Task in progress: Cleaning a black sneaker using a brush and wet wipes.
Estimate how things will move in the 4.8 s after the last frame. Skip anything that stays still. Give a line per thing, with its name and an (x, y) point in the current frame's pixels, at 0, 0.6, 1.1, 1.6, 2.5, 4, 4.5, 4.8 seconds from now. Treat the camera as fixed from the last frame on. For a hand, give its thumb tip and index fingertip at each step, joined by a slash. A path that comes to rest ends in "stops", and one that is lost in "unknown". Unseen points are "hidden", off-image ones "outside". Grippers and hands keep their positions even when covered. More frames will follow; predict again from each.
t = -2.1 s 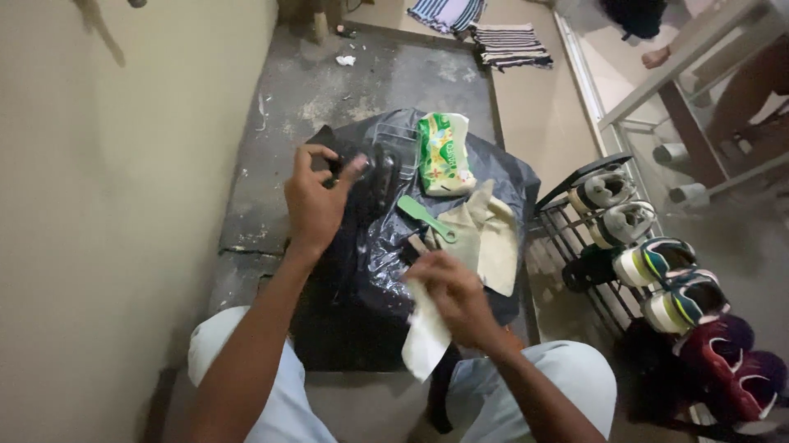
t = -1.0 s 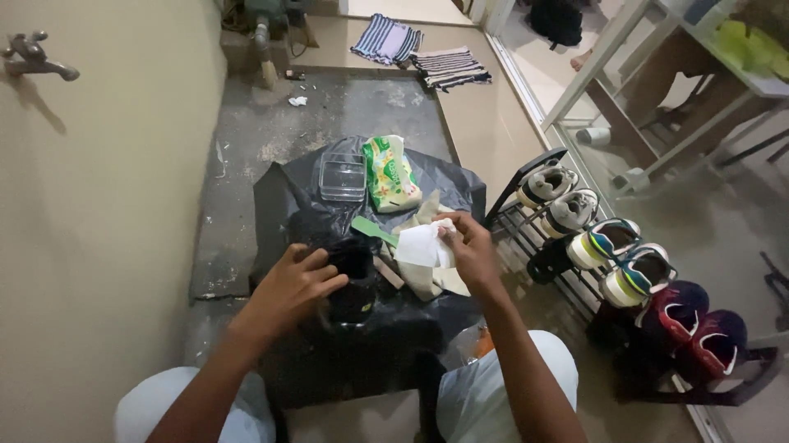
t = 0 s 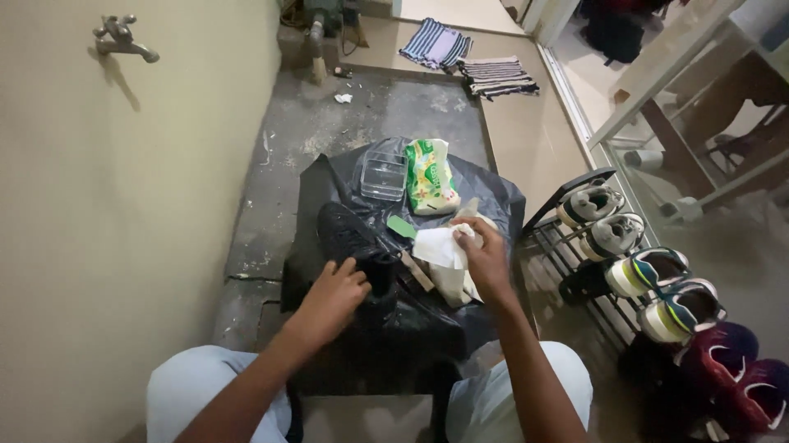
black sneaker: (355, 250) (356, 248) (350, 247) (353, 243) (380, 222) (370, 225) (371, 232) (379, 233)
white wet wipe: (441, 246) (446, 245) (442, 249) (444, 254) (413, 210) (390, 247) (397, 253) (411, 250)
left hand: (351, 303)/(366, 294) (408, 273)/(380, 281) (401, 284)/(384, 275) (373, 300)/(351, 293) (374, 291)/(373, 258) (350, 281)/(347, 281) (357, 269)/(359, 269) (364, 276)/(367, 273)
right hand: (453, 236)/(448, 225) (462, 237)/(454, 223) (457, 240)/(451, 226) (455, 242)/(453, 223) (418, 228)/(406, 205) (395, 261)/(389, 246) (399, 258)/(396, 246) (416, 243)/(416, 233)

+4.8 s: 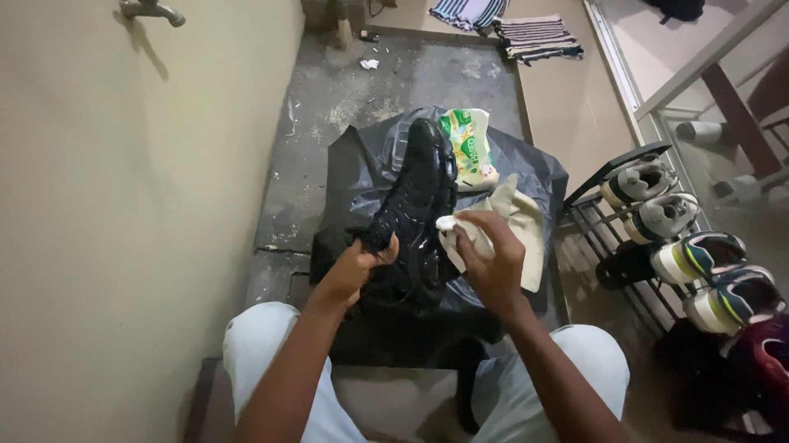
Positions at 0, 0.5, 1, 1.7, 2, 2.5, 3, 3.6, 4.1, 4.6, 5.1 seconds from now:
black sneaker: (412, 212) (407, 209) (410, 207) (408, 204) (388, 203) (383, 199) (422, 220) (423, 225) (441, 244) (431, 238) (437, 255)
white wet wipe: (451, 234) (429, 263) (444, 250) (432, 252) (408, 276) (423, 303) (466, 237) (469, 232) (518, 219) (484, 223) (499, 212)
left hand: (396, 256)/(399, 253) (371, 261)/(380, 252) (387, 261)/(382, 270) (378, 263)/(383, 253) (376, 248)/(374, 241) (353, 253)/(357, 253) (392, 273)/(398, 274) (396, 286)/(402, 267) (398, 299)/(396, 269) (381, 299)/(387, 267) (380, 312)/(393, 274)
right hand: (457, 226)/(457, 216) (420, 270)/(414, 258) (443, 242)/(439, 227) (433, 245)/(427, 235) (410, 268)/(404, 260) (421, 289)/(410, 277) (479, 220)/(481, 209) (472, 228)/(468, 217) (525, 201)/(522, 191) (484, 213)/(480, 204) (504, 199)/(496, 193)

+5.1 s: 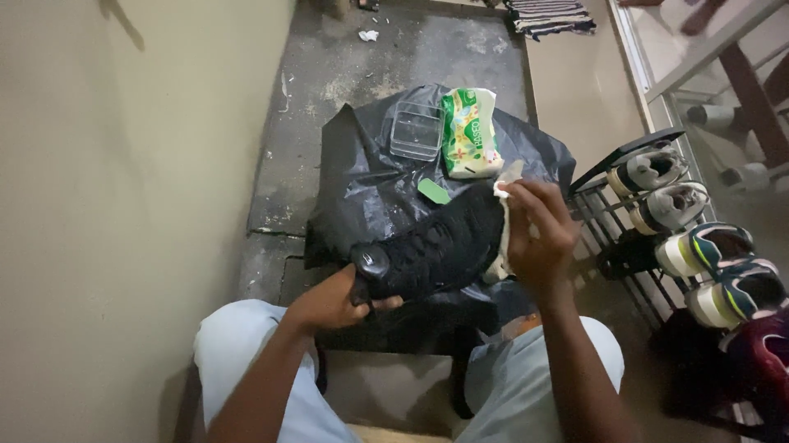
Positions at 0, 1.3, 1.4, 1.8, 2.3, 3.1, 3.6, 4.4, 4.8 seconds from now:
black sneaker: (434, 249) (408, 202) (403, 199) (413, 199) (400, 198) (382, 186) (353, 182) (382, 184) (380, 183)
white wet wipe: (503, 207) (465, 253) (466, 248) (449, 242) (412, 246) (392, 281) (391, 303) (405, 289) (404, 288)
left hand: (373, 310)/(387, 267) (387, 267)/(393, 249) (391, 248)/(394, 226) (393, 247)/(388, 233) (366, 251)/(376, 239) (359, 249)/(358, 246) (353, 244)/(334, 221) (362, 247)/(364, 237) (361, 246)/(358, 233)
right hand: (510, 192)/(501, 186) (477, 213)/(472, 200) (461, 222)/(466, 202) (458, 216)/(462, 207) (415, 249)/(406, 240) (391, 279)/(382, 274) (397, 279)/(389, 274) (413, 255)/(404, 256) (406, 256)/(402, 257)

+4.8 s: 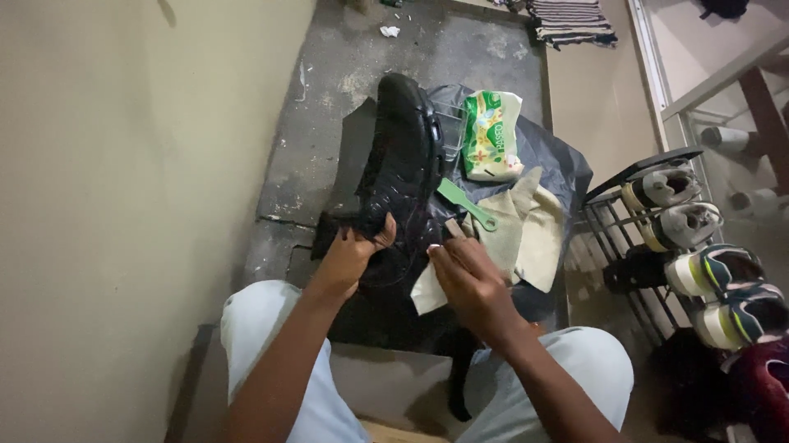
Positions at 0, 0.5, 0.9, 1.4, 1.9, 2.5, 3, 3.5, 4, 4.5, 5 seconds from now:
black sneaker: (399, 178) (402, 178) (403, 182) (404, 186) (398, 182) (409, 188) (414, 194) (424, 201) (426, 205) (448, 220) (460, 235)
white wet wipe: (428, 284) (438, 277) (438, 277) (433, 285) (439, 289) (439, 281) (462, 264) (501, 232) (523, 215) (542, 211) (541, 199)
left hand: (375, 240)/(373, 226) (380, 237)/(382, 221) (370, 242)/(370, 239) (366, 242)/(366, 250) (370, 242)/(365, 241) (370, 245)/(368, 248) (367, 243)/(369, 241) (387, 260)/(378, 270) (389, 259)/(394, 248) (418, 263)/(423, 250) (433, 289)/(441, 271)
right hand: (432, 252)/(427, 253) (436, 246)/(433, 246) (438, 247)/(434, 242) (431, 256)/(429, 250) (432, 257)/(428, 253) (436, 253)/(432, 244) (473, 231)/(462, 225) (517, 215)/(500, 204) (518, 209)/(518, 198) (537, 205)/(538, 184) (548, 203)/(551, 183)

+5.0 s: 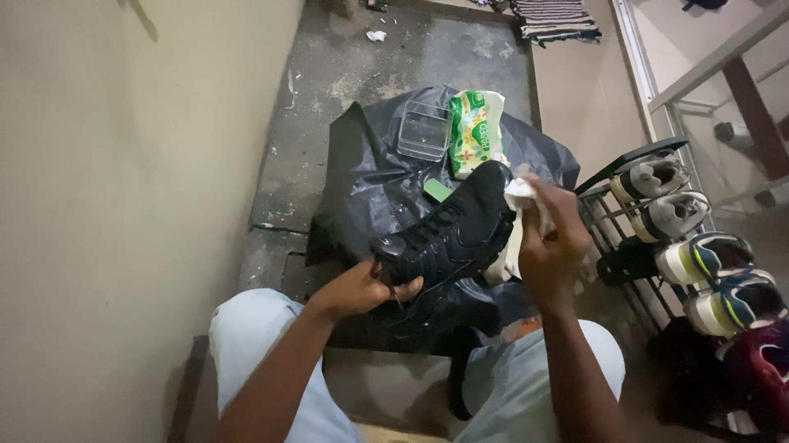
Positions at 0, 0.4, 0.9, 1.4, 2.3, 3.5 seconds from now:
black sneaker: (446, 234) (439, 225) (421, 212) (404, 194) (383, 180) (357, 180)
white wet wipe: (521, 194) (488, 200) (457, 214) (423, 234) (418, 243) (419, 249)
left hand: (421, 289)/(429, 270) (415, 278)/(419, 256) (404, 270)/(408, 241) (374, 239)/(383, 228) (371, 222)/(373, 219) (348, 220)/(344, 200)
right hand: (528, 198)/(530, 178) (498, 209)/(491, 193) (466, 225)/(457, 211) (430, 247)/(422, 231) (431, 251)/(420, 238) (417, 272)/(401, 266)

